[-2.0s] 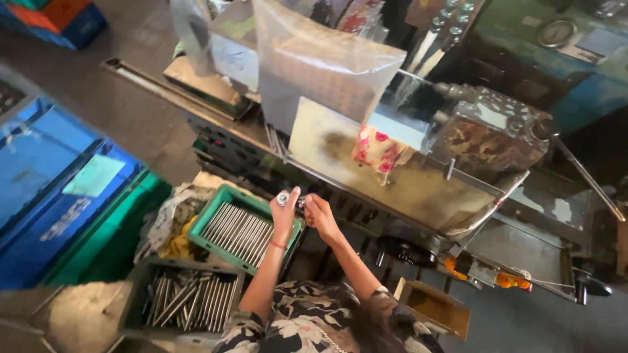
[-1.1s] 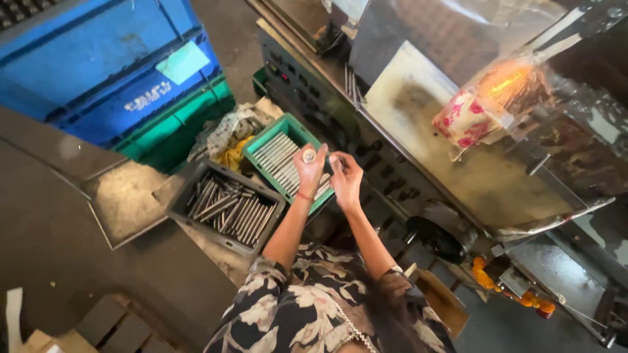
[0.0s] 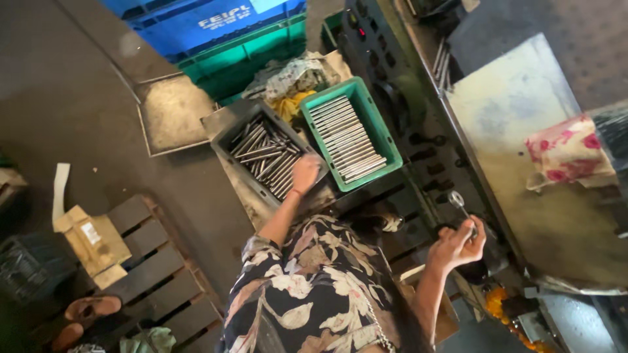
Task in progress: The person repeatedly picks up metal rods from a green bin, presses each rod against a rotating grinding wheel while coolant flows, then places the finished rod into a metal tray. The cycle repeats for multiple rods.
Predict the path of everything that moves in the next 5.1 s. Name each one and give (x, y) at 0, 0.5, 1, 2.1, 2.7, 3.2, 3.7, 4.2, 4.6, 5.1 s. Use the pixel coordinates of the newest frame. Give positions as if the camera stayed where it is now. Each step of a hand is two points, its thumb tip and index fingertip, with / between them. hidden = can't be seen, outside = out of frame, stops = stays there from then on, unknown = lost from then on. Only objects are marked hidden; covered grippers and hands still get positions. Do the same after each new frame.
steel rod: hidden (295, 181) (347, 187) (389, 205) (417, 207) (408, 228) (395, 215) (339, 181) (385, 166) (518, 162)
metal ring clamp (driving dog): (459, 204) (440, 204) (415, 186) (428, 201) (438, 209) (447, 222) (425, 217) (335, 166) (389, 146) (558, 144)
left hand: (321, 154)/(321, 158) (321, 168)/(312, 173) (351, 151)/(362, 150) (434, 203)/(429, 201) (447, 221)/(442, 213) (455, 224)/(448, 220) (435, 217)/(427, 216) (339, 145)/(335, 161) (397, 132)/(387, 145) (565, 148)/(561, 147)
right hand: (470, 221)/(472, 218) (451, 219)/(451, 216) (426, 200)/(427, 194) (426, 217)/(437, 216) (437, 233)/(447, 228) (444, 250)/(434, 250) (413, 241)/(419, 251) (405, 244)/(409, 260) (456, 228)/(458, 245) outside/(626, 282)

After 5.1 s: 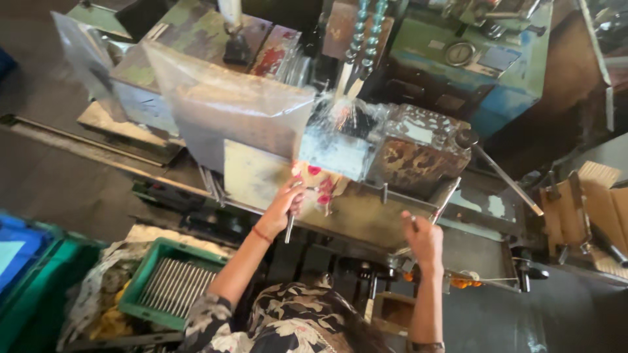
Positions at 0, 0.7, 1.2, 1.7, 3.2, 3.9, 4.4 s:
steel rod: hidden hidden hidden hidden (359, 96) (336, 96) (339, 93)
steel rod: (291, 216) (354, 121) (351, 117) (349, 118) (355, 97) (345, 92) (350, 91)
metal ring clamp (driving dog): (299, 186) (341, 104) (338, 101) (337, 101) (342, 84) (329, 86) (328, 84)
metal ring clamp (driving dog): hidden hidden hidden hidden (347, 84) (323, 90) (330, 88)
long steel tailstock lever: (507, 179) (503, 168) (501, 170) (501, 169) (504, 168) (501, 170) (506, 175)
left hand: (304, 186)/(303, 186) (355, 91)/(348, 94) (349, 86)/(345, 88) (348, 88)/(344, 90) (365, 84)/(348, 80) (349, 82)/(328, 79) (343, 72)/(329, 74)
right hand: (405, 215)/(411, 228) (531, 170)/(530, 187) (537, 174)/(532, 193) (537, 176)/(532, 194) (541, 172)/(537, 187) (534, 176)/(532, 193) (545, 219)/(528, 225)

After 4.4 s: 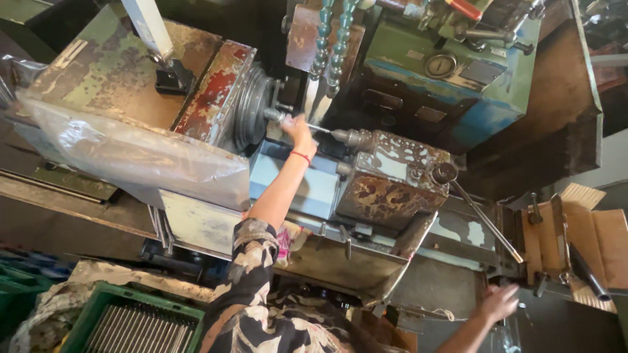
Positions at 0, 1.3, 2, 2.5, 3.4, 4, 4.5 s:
steel rod: (297, 128) (160, 335) outside outside outside outside outside
metal ring clamp (driving dog): (286, 123) (154, 310) outside outside outside outside outside
flat metal snap gauge: (348, 247) (343, 240) outside outside (351, 266) stops
left hand: (302, 105)/(285, 106) (149, 303)/(165, 302) outside outside outside outside outside
right hand: (522, 278)/(504, 281) (340, 244)/(340, 249) outside outside (337, 267)/(343, 266) outside outside

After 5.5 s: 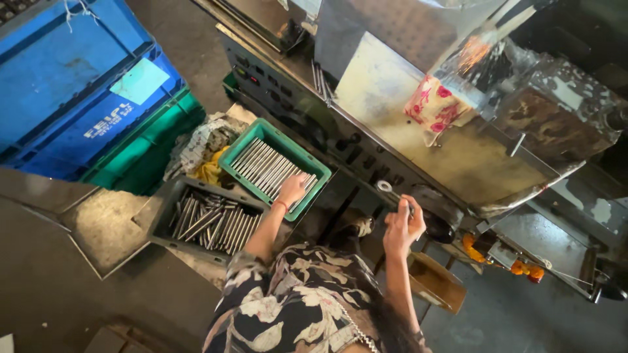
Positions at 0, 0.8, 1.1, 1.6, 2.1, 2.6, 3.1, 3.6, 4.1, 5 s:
steel rod: hidden hidden hidden (249, 225) (263, 208) (352, 206) (352, 189) (364, 181) (397, 172) (470, 154)
metal ring clamp (driving dog): (389, 190) (406, 199) (400, 200) (356, 205) (351, 199) (370, 186) (364, 187) (377, 182) (420, 165) (527, 128)
left hand: (307, 180)/(313, 168) (282, 154)/(292, 132) (255, 180)/(253, 176) (255, 211)/(259, 204) (259, 189)/(264, 183) (366, 190)/(368, 179) (374, 196)/(368, 185) (389, 185)/(383, 181) (434, 171)/(426, 167) (537, 129)/(529, 132)
right hand: (404, 202)/(403, 198) (421, 212)/(420, 209) (415, 210)/(412, 207) (371, 210)/(371, 205) (365, 206)/(364, 201) (388, 197)/(386, 192) (389, 192)/(380, 205) (387, 196)/(397, 192) (428, 187)/(428, 186) (524, 148)/(509, 166)

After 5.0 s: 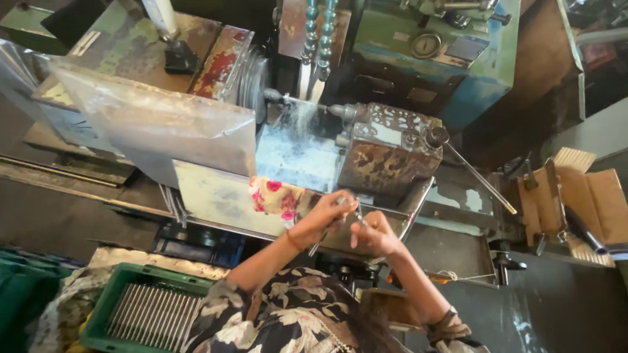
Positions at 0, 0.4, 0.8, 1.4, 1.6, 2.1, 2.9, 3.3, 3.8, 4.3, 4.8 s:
steel rod: (305, 103) (305, 103) (305, 103) (312, 108) (301, 108) (299, 104) (297, 106) (304, 109) (236, 204) (192, 276) (170, 313)
steel rod: (327, 230) (324, 134) (312, 125) (305, 109) (307, 107) (306, 103) (308, 102) (310, 104) (310, 104) hidden hidden
metal ring clamp (driving dog): (286, 100) (286, 100) (286, 100) (295, 98) (283, 99) (283, 100) (284, 98) (291, 80) (239, 198) (195, 274) (174, 309)
metal ring clamp (driving dog): (349, 203) (311, 115) (304, 107) (290, 94) (290, 95) (288, 93) (289, 93) (285, 96) (279, 101) hidden hidden
left hand: (354, 206)/(351, 208) (331, 101)/(325, 102) (316, 93)/(308, 89) (316, 92)/(300, 89) (310, 93)/(290, 88) (307, 89)/(288, 84) (304, 84)/(288, 84) (310, 86)/(302, 97) (250, 196)/(247, 207) (198, 272)/(192, 286) (169, 312)/(166, 331)
right hand: (354, 225)/(354, 242) (494, 170)/(508, 182) (505, 183)/(504, 204) (516, 175)/(510, 188) (517, 174)/(509, 189) (505, 187)/(501, 203) (485, 212)/(505, 208) (424, 279)/(416, 285) (418, 279)/(413, 283) (265, 279)/(262, 280) (187, 306)/(188, 316)

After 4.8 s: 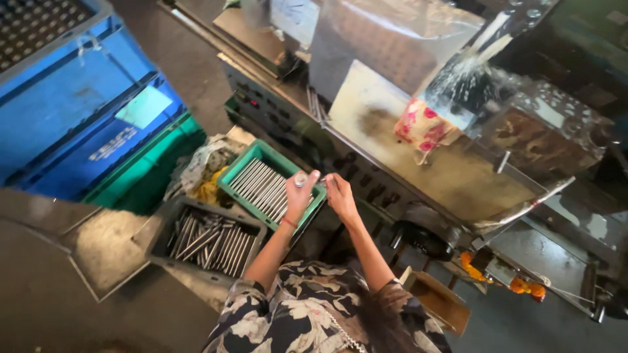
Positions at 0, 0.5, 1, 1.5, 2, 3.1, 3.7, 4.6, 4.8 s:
steel rod: (300, 183) (286, 193) (287, 199) (290, 204) (297, 214) stops
steel rod: hidden hidden hidden hidden hidden hidden (219, 255) (341, 232) (355, 217)
metal ring clamp (driving dog): (308, 180) (294, 189) (288, 178) (345, 164) (357, 200) (377, 226) (357, 226) (359, 211) (363, 215)
dark grey plastic bin: (207, 241) (207, 241) (207, 241) (207, 241) (208, 237) (222, 254) (211, 257) stops
left hand: (318, 174)/(310, 186) (304, 184)/(288, 193) (291, 165)/(294, 175) (295, 200)/(291, 191) (268, 241)/(254, 239) (266, 260)/(267, 262) (224, 248)/(220, 243) (354, 217)/(359, 205) (368, 225)/(365, 212)
right hand: (329, 176)/(325, 186) (313, 180)/(306, 186) (295, 178)/(297, 172) (364, 173)/(365, 171) (372, 206)/(373, 203) (389, 231)/(389, 227) (368, 233)/(370, 228) (371, 225)/(372, 217) (386, 225)/(377, 223)

